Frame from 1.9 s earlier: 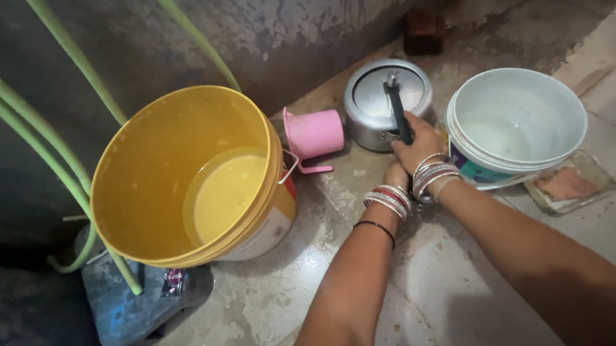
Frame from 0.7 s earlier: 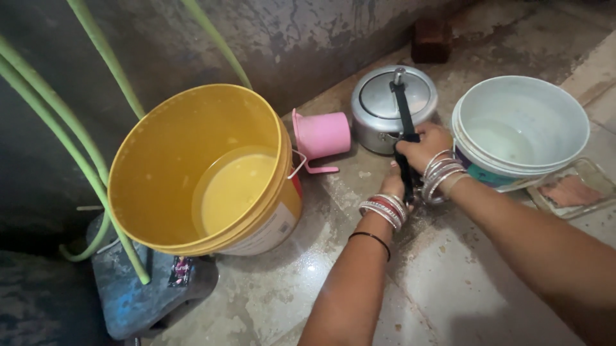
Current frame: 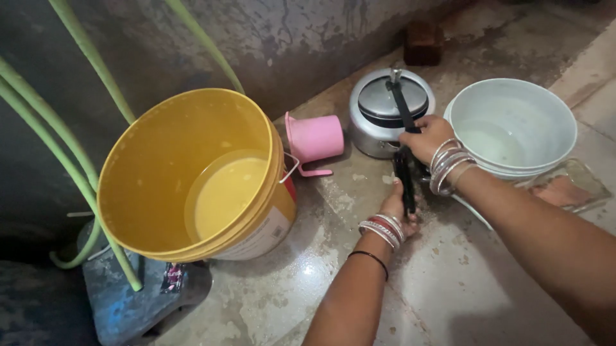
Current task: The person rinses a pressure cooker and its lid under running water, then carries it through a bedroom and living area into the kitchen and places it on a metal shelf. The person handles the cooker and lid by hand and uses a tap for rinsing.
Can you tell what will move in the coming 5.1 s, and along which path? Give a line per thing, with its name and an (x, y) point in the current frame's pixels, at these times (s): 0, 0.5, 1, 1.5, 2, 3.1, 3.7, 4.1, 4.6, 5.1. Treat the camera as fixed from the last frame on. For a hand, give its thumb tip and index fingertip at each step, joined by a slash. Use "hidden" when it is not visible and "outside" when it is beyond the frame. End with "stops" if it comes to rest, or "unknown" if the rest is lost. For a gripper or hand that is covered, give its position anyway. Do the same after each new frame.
silver pressure cooker pot: (387, 130) (383, 128) (389, 128) (387, 127) (381, 130) (380, 129) (382, 129) (373, 76) (391, 20) hidden
pressure cooker lid with black handle: (393, 97) (384, 102) (393, 99) (392, 98) (382, 102) (383, 99) (386, 101) (379, 40) outside hidden
left hand: (396, 176)/(416, 198) (398, 172)/(418, 174) (418, 179)/(420, 192) (387, 170)/(401, 185) (397, 178)/(415, 186) (378, 178)/(404, 173) (377, 152)/(405, 147) (371, 121)/(399, 120) (393, 96)/(443, 91) unknown
right hand: (403, 138)/(414, 131) (400, 161)/(408, 146) (409, 154)/(415, 140) (408, 144)/(415, 135) (390, 156)/(400, 145) (385, 165)/(397, 162) (393, 139)/(396, 139) (392, 102)/(395, 97) (429, 52)/(431, 43) unknown

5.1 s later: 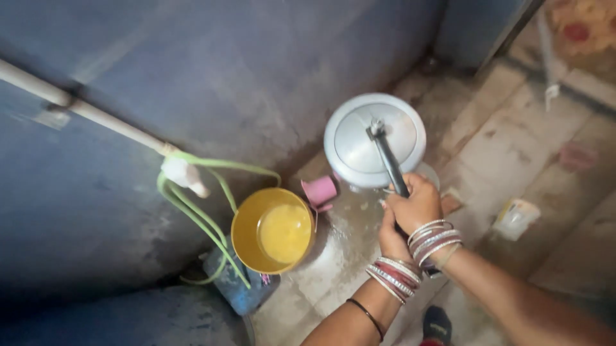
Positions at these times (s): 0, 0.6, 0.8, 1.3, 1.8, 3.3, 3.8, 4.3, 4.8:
silver pressure cooker pot: (372, 159) (398, 112) (400, 98) (405, 85) (439, 84) outside outside outside outside
pressure cooker lid with black handle: (375, 136) (412, 45) (418, 20) outside (465, 0) outside outside outside outside
left hand: (384, 203)/(412, 195) (413, 149)/(449, 144) (411, 124)/(455, 119) (427, 96)/(468, 92) (451, 115)/(495, 120) outside outside outside outside
right hand: (393, 195)/(394, 191) (427, 133)/(431, 132) (428, 110)/(432, 115) (430, 92)/(428, 89) (461, 117)/(459, 108) outside outside outside outside

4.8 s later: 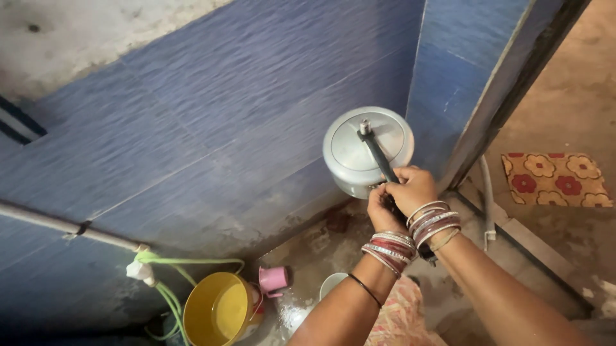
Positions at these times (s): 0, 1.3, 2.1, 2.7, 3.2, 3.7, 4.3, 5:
silver pressure cooker pot: (366, 169) (375, 116) (448, 97) (465, 100) (465, 105) (516, 95) (532, 112) (535, 132)
pressure cooker lid with black handle: (369, 141) (369, 100) (431, 73) (438, 88) (441, 93) (500, 83) (517, 98) (525, 117)
left hand: (381, 186)/(397, 180) (408, 117)/(419, 98) (467, 87)/(459, 73) (486, 88)/(477, 67) (485, 96)/(474, 79) (527, 88)/(521, 76) (539, 104)/(530, 93) (547, 121)/(534, 109)
right hand: (389, 185)/(387, 176) (408, 118)/(403, 115) (472, 80)/(461, 83) (483, 92)/(472, 95) (481, 95)/(472, 98) (535, 79)/(521, 83) (547, 92)/(532, 96) (560, 107)/(540, 112)

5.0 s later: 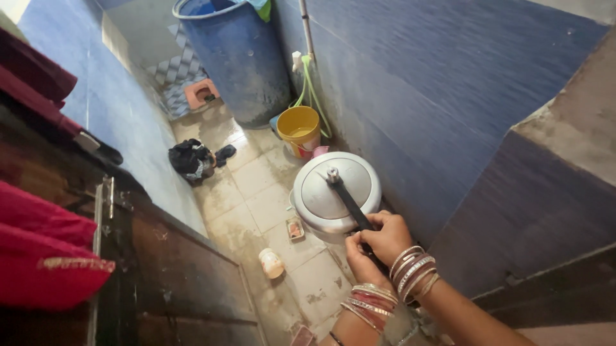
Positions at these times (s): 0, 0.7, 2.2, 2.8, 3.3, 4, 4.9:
silver pressure cooker pot: (335, 210) (377, 321) outside outside hidden hidden hidden
pressure cooker lid with black handle: (336, 188) (375, 291) outside outside hidden hidden hidden
left hand: (354, 233)/(370, 227) outside/(428, 333) outside outside unknown
right hand: (359, 233)/(360, 223) outside/(411, 333) outside outside unknown

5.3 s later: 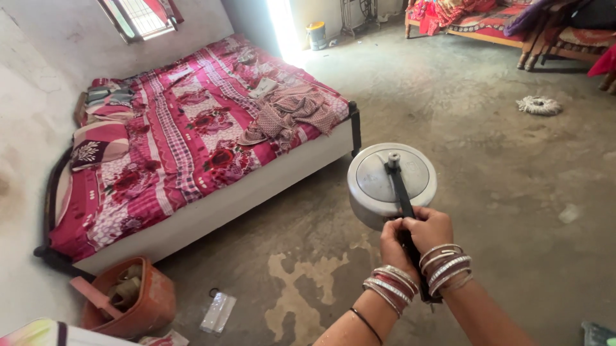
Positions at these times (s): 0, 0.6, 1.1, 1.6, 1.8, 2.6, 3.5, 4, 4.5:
silver pressure cooker pot: (389, 201) (413, 134) (417, 84) (425, 54) (430, 39) (412, 9) outside outside outside
pressure cooker lid with black handle: (393, 176) (415, 117) (419, 73) (426, 48) (430, 31) (413, 7) outside outside outside
left hand: (397, 219)/(412, 219) (421, 148)/(429, 149) (424, 95)/(434, 92) (431, 61)/(439, 59) (435, 45)/(442, 45) (416, 14)/(422, 13) outside outside outside
right hand: (405, 220)/(402, 214) (428, 151)/(424, 147) (428, 100)/(426, 98) (434, 69)/(432, 68) (438, 49)/(435, 48) (419, 21)/(417, 20) outside outside outside

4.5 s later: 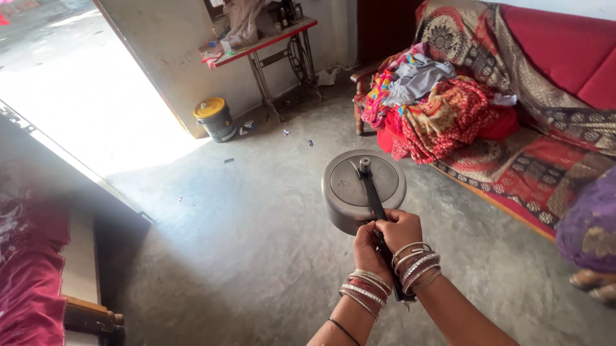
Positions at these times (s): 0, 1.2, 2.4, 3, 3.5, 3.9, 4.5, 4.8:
silver pressure cooker pot: (361, 205) (349, 114) (328, 56) (327, 40) (318, 23) (322, 17) (332, 7) (336, 6)
pressure cooker lid with black handle: (365, 180) (352, 99) (330, 47) (329, 35) (322, 16) (325, 11) (335, 1) (339, 0)
left hand: (370, 222)/(382, 224) (355, 124)/(366, 124) (333, 64)/(340, 66) (331, 47)/(338, 47) (321, 28)/(328, 30) (325, 22)/(330, 24) (335, 11)/(340, 14) (338, 10)/(342, 13)
right hand: (378, 220)/(376, 215) (362, 126)/(360, 122) (338, 66)/(337, 65) (335, 51)/(334, 51) (326, 33)/(326, 32) (329, 24)/(328, 24) (338, 15)/(338, 14) (342, 13)/(341, 12)

